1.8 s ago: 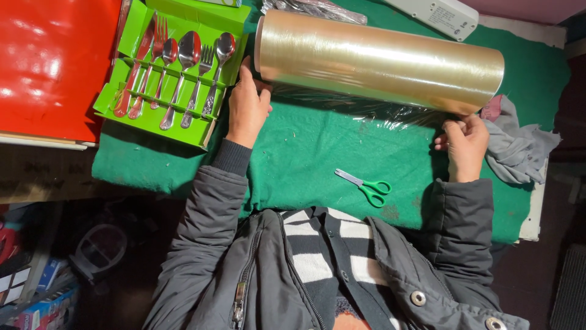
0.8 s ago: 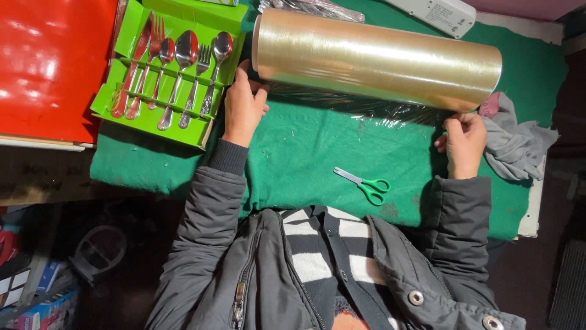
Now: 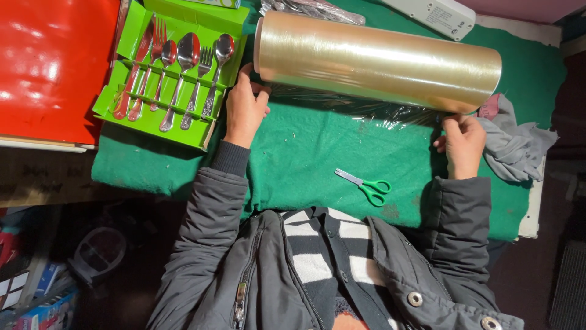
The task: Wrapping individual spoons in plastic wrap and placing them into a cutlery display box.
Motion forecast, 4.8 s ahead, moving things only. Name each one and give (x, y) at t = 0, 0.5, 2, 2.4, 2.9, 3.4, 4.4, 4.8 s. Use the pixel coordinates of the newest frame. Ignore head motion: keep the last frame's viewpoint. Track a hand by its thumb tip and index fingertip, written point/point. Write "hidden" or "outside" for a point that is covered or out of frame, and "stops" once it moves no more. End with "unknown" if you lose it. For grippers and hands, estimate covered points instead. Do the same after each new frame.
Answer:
clear sheet of plastic wrap: (357, 106) (357, 107) (355, 103) (354, 103) (361, 99) (362, 100) (360, 127) (352, 130)
left hand: (266, 91)/(255, 64) (267, 90)/(256, 64) (268, 87)/(268, 84) (266, 85)/(267, 87) (268, 82)/(268, 85) (263, 86)/(262, 89) (255, 124)/(254, 126) (259, 135)/(255, 136)
right hand: (448, 119)/(444, 122) (442, 117)/(466, 111) (435, 123)/(437, 121) (446, 124)/(441, 115) (465, 122)/(457, 114) (475, 131)/(468, 127) (464, 179)/(456, 170) (437, 184)/(427, 176)

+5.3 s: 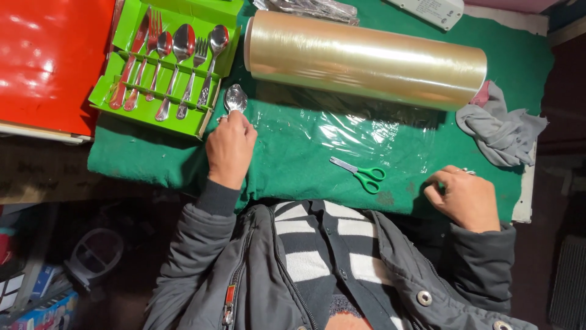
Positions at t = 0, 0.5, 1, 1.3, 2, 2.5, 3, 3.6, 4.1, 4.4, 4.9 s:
left hand: (250, 126)/(243, 124) (299, 159)/(298, 132) (292, 165)/(292, 140) (282, 168)/(276, 155) (204, 93)/(199, 91) (176, 107)/(170, 102) (192, 131)/(179, 123) (197, 145)/(186, 140) (194, 140)/(185, 141) stops
right hand: (429, 185)/(429, 181) (367, 177)/(366, 147) (371, 182)/(369, 157) (371, 181)/(374, 167) (361, 169)/(361, 157) (353, 167)/(351, 155) (252, 150)/(242, 142) (219, 122)/(216, 115) (214, 120)/(215, 113) (214, 120)/(213, 113) (218, 122)/(217, 117)

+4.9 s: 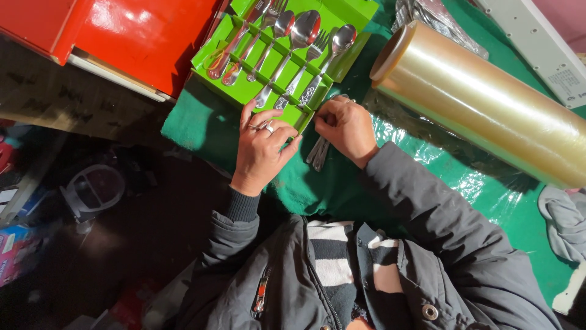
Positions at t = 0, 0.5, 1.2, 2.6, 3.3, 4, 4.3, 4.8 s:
thin elastic strand: (310, 110) (334, 131) (369, 168) hidden hidden hidden hidden hidden
left hand: (298, 137)/(291, 137) (297, 137)/(291, 135) (325, 171)/(331, 161) (305, 152)/(298, 152) (309, 137)/(303, 127) (322, 75)/(324, 75) stops
right hand: (320, 122)/(319, 117) (356, 154)/(360, 149) (406, 182)/(410, 175) (401, 184)/(402, 157) (385, 172)/(380, 155) (341, 92)/(337, 75) (340, 93)/(344, 80) (339, 94)/(342, 88)

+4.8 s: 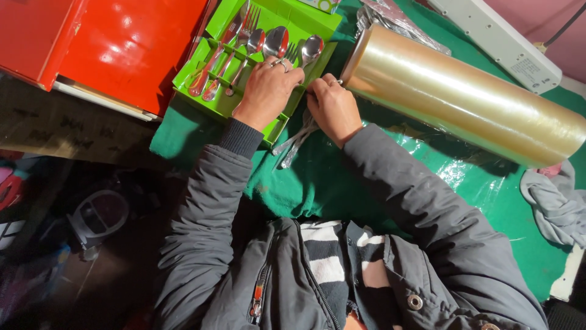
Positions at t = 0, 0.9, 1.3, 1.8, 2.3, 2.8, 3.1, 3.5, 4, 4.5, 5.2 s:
left hand: (294, 78)/(295, 80) (297, 80)/(296, 80) (297, 81)/(297, 81) (293, 83)/(295, 73) (194, 40)/(195, 37) (198, 45)/(197, 42) (207, 42)/(202, 46) (212, 46)/(205, 42) (218, 45)/(218, 45) (216, 43)/(215, 44) (212, 43)/(212, 38)

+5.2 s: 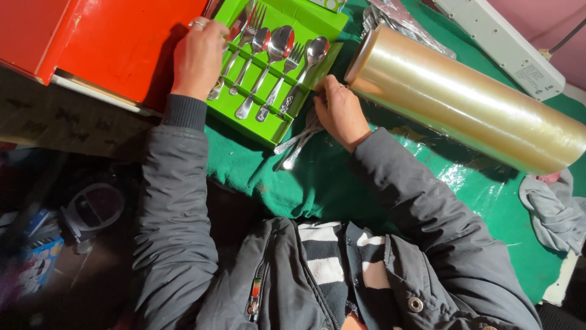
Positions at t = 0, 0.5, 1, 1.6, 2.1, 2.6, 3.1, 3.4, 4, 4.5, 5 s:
green cutlery display box: (264, 68) (264, 68) (264, 68) (264, 68) (265, 66) (265, 67) (263, 65) (269, 59) (259, 74) (275, 82) (276, 90)
left hand: (218, 35)/(218, 31) (204, 24)/(199, 12) (218, 31)/(203, 23) (227, 35)/(205, 22) (222, 34)/(205, 16) (219, 33)/(214, 22) (207, 39)/(196, 30) (206, 34)/(201, 19) (208, 31)/(207, 9) (239, 30)/(235, 17) (264, 34)/(258, 24)
right hand: (316, 100)/(322, 89) (316, 99)/(322, 88) (317, 99)/(321, 88) (317, 100)/(317, 91) (314, 105)/(310, 93) (311, 107)/(310, 97) (312, 112)/(308, 92) (311, 99)/(307, 92) (306, 109)/(299, 96) (304, 98)/(302, 81) (278, 52)/(277, 40)

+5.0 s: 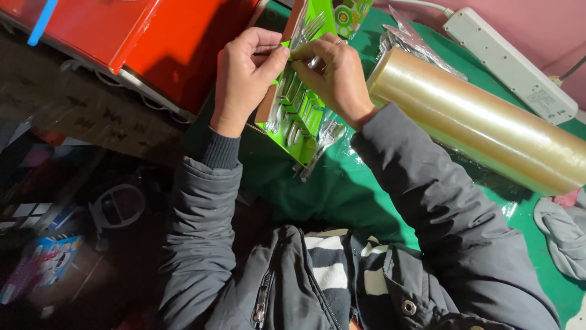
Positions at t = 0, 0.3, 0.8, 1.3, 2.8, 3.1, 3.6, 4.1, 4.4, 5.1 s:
green cutlery display box: (295, 87) (296, 87) (297, 86) (299, 88) (306, 82) (308, 79) (324, 81) stops
left hand: (286, 49)/(281, 41) (290, 48)/(287, 43) (294, 57)/(290, 42) (297, 66)/(294, 35) (300, 56)/(304, 49) (300, 59)/(304, 50) (320, 69)/(324, 59) (361, 113)/(361, 88) (351, 98)/(356, 78) (355, 88)/(359, 70)
right hand: (297, 65)/(297, 55) (301, 68)/(305, 60) (304, 66)/(308, 56) (307, 60)/(315, 57) (313, 64)/(314, 61) (327, 66)/(316, 62) (327, 92)/(332, 62) (369, 93)/(364, 78) (371, 96)/(370, 74) (370, 99)/(369, 81)

